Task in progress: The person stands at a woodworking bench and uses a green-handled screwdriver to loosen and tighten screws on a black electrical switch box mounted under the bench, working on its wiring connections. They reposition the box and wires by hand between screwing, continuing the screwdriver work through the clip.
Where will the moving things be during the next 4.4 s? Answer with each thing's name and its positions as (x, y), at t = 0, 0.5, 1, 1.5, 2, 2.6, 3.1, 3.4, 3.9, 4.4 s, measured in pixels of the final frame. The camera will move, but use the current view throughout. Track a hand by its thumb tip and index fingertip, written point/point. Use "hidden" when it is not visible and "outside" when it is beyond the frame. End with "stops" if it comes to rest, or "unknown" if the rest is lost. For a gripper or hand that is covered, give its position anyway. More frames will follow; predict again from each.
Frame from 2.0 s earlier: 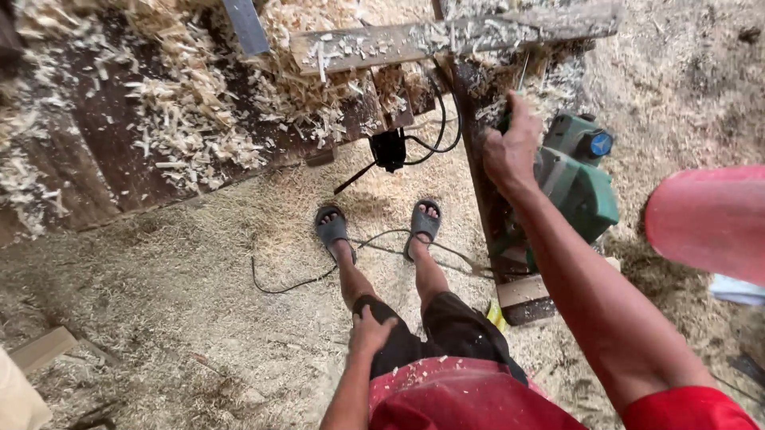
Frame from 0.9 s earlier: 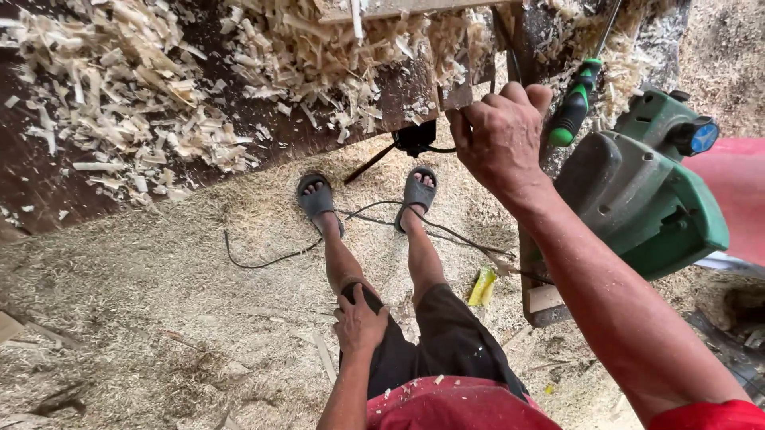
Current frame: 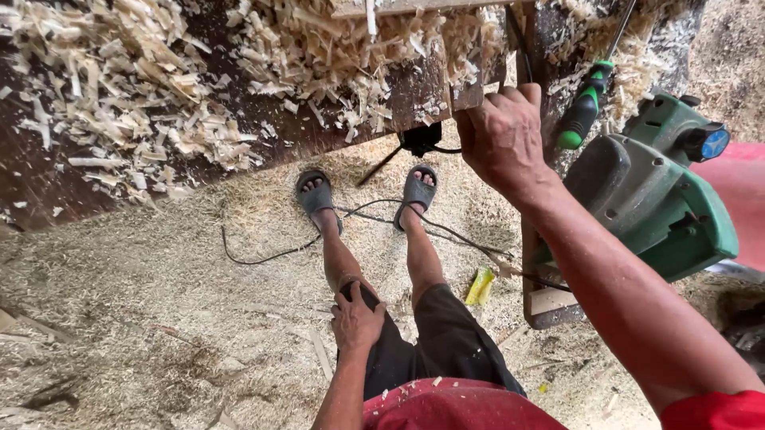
black switch box with wires: (420, 137) (423, 138) (416, 141) (419, 142) (421, 138) (414, 144) (420, 142) (422, 145) (427, 148) (434, 148)
right hand: (464, 108)/(477, 126) (473, 115)/(487, 135) (467, 112)/(475, 129) (463, 119)/(484, 140) (470, 109)/(481, 134) (463, 111)/(470, 137) (455, 124)/(478, 123) (461, 123)/(477, 133) (472, 124)/(487, 146) (480, 127)/(487, 151)

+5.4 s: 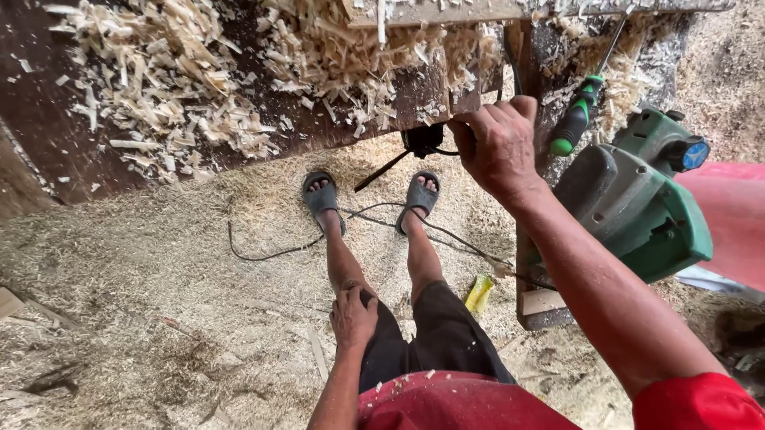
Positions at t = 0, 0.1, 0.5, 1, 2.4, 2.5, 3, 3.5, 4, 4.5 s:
green and black screwdriver: (580, 109) (580, 109) (580, 109) (588, 99) (510, 160) (509, 161) (515, 167) (504, 164) (511, 174) (497, 167)
left hand: (375, 300)/(358, 285) (376, 297)/(359, 282) (451, 224)/(453, 218) (493, 125)/(503, 131) (493, 135)/(496, 128) (492, 136)/(488, 124) (486, 137)/(499, 136) (483, 140)/(481, 127) stops
right hand: (453, 118)/(463, 124) (455, 124)/(465, 131) (501, 151)/(501, 132) (572, 110)/(645, 54) (512, 175)/(507, 159) (510, 177)/(505, 159) (517, 172)/(510, 152) (505, 164)/(499, 147) (519, 173)/(509, 161) (510, 161)/(492, 149)

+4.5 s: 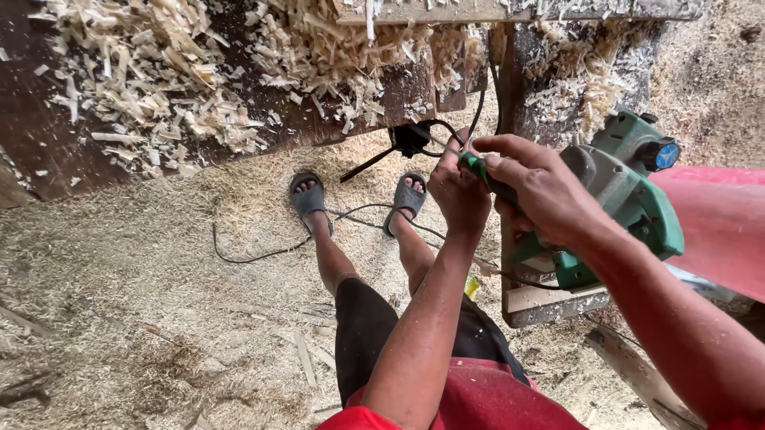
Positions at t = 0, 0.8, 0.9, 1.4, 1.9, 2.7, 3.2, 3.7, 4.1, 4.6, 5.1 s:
green and black screwdriver: (480, 168) (460, 188) (447, 189) (403, 189) (437, 166) (541, 169) (519, 147) (505, 140) (506, 147) (491, 154) (516, 154)
black switch box with wires: (409, 137) (408, 136) (408, 137) (412, 132) (414, 123) (416, 137) (424, 133) (424, 133) (424, 132) (421, 126) (418, 126)
left hand: (468, 146)/(465, 130) (472, 145)/(467, 135) (468, 147)/(459, 130) (455, 165)/(461, 141) (442, 174)/(446, 152) (469, 142)/(477, 134) (465, 142)/(479, 135) (463, 142)/(478, 136) (460, 143)/(473, 137) (459, 143)/(472, 138) (458, 140)/(467, 132)
right hand: (492, 162)/(476, 150) (450, 171)/(439, 169) (434, 170)/(426, 174) (419, 161)/(426, 144) (454, 130)/(434, 137) (528, 183)/(538, 150) (514, 158)/(512, 133) (500, 151)/(504, 142) (497, 159)/(502, 147) (487, 157)/(481, 157) (507, 159)/(512, 147)

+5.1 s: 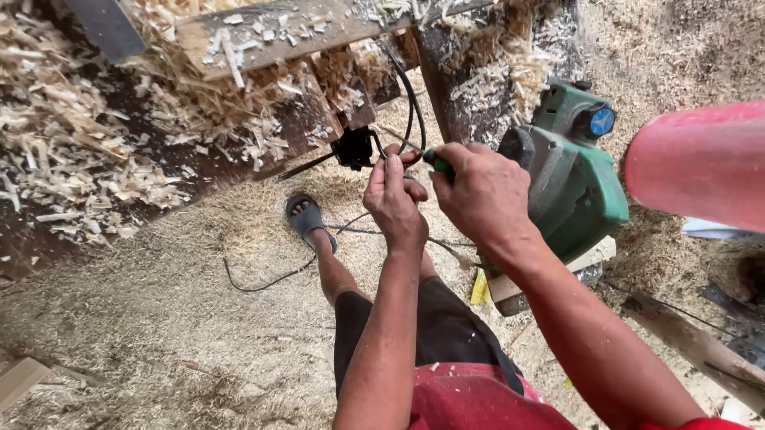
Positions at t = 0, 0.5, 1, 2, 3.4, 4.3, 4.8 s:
green and black screwdriver: (440, 162) (434, 164) (432, 161) (433, 147) (427, 161) (421, 175) (412, 166)
left hand: (388, 155)/(401, 144) (390, 155)/(407, 148) (393, 153)/(415, 154) (387, 155)/(402, 147) (400, 153)/(416, 152) (404, 155)/(421, 149) (401, 155)/(412, 146)
right hand: (436, 168)/(440, 154) (421, 165)/(430, 149) (422, 165)/(438, 157) (423, 156)/(428, 140) (421, 166)/(425, 157) (416, 184)/(422, 172) (411, 177)/(414, 166)

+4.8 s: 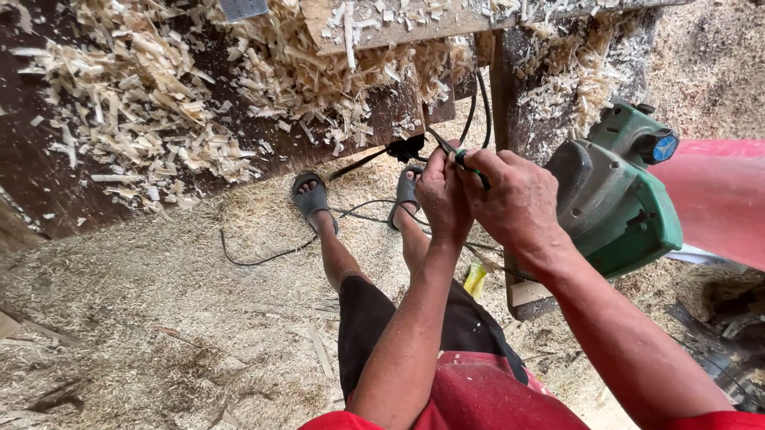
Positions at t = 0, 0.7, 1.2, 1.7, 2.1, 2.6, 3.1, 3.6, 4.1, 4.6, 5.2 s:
green and black screwdriver: (469, 164) (484, 167) (480, 162) (505, 154) (506, 164) (505, 167) (492, 155) (492, 156) (485, 153) (483, 154) (479, 154)
left hand: (452, 151)/(461, 144) (452, 150)/(467, 156) (452, 152)/(467, 159) (453, 143)/(462, 138) (438, 133)/(449, 135) (428, 138)/(444, 137) (423, 143)/(437, 141) (423, 150)/(438, 151) (429, 146)/(442, 147) (427, 148)/(442, 149) (427, 151)/(443, 154)
right hand: (466, 174)/(471, 164) (468, 176)/(481, 163) (471, 167)/(477, 160) (492, 164)/(500, 155) (495, 168)/(505, 153) (494, 175)/(506, 156) (486, 165)/(488, 149) (489, 160)/(495, 146) (483, 159)/(492, 145) (480, 162)/(485, 147) (476, 161)/(479, 147)

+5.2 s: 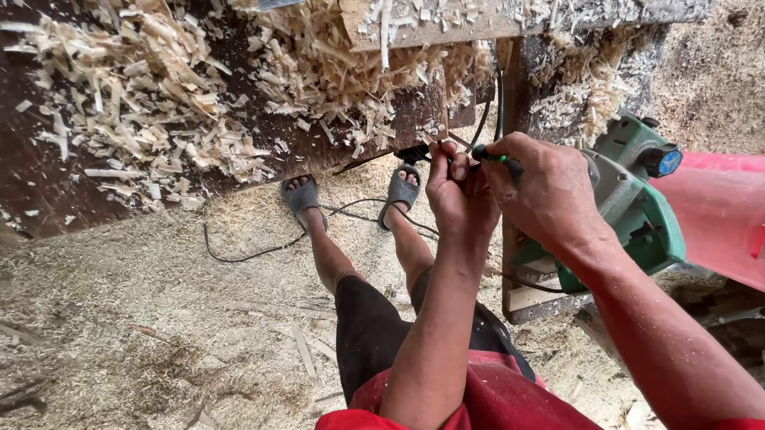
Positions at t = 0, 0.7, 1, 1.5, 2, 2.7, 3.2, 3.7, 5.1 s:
green and black screwdriver: (493, 156) (494, 147) (494, 150) (489, 152) (492, 138) (543, 163) (591, 187) (633, 241) (343, 314)
black switch box with wires: (412, 154) (408, 154) (411, 156) (410, 159) (411, 156) (408, 145) (409, 150) (401, 145) (402, 130)
left hand: (433, 150)/(450, 154) (432, 150)/(444, 153) (434, 149)/(445, 153) (426, 151)/(446, 153) (434, 146)/(449, 146) (433, 140)/(450, 145) (432, 137)/(449, 144) (425, 130)/(442, 137) (314, 290)/(334, 277)
right hand: (490, 163)/(492, 150) (494, 155)/(495, 141) (492, 158)/(492, 141) (490, 172)/(489, 154) (490, 155)/(495, 138) (469, 154)/(476, 147) (582, 210)/(588, 197) (628, 251)/(634, 234) (431, 134)/(432, 125)

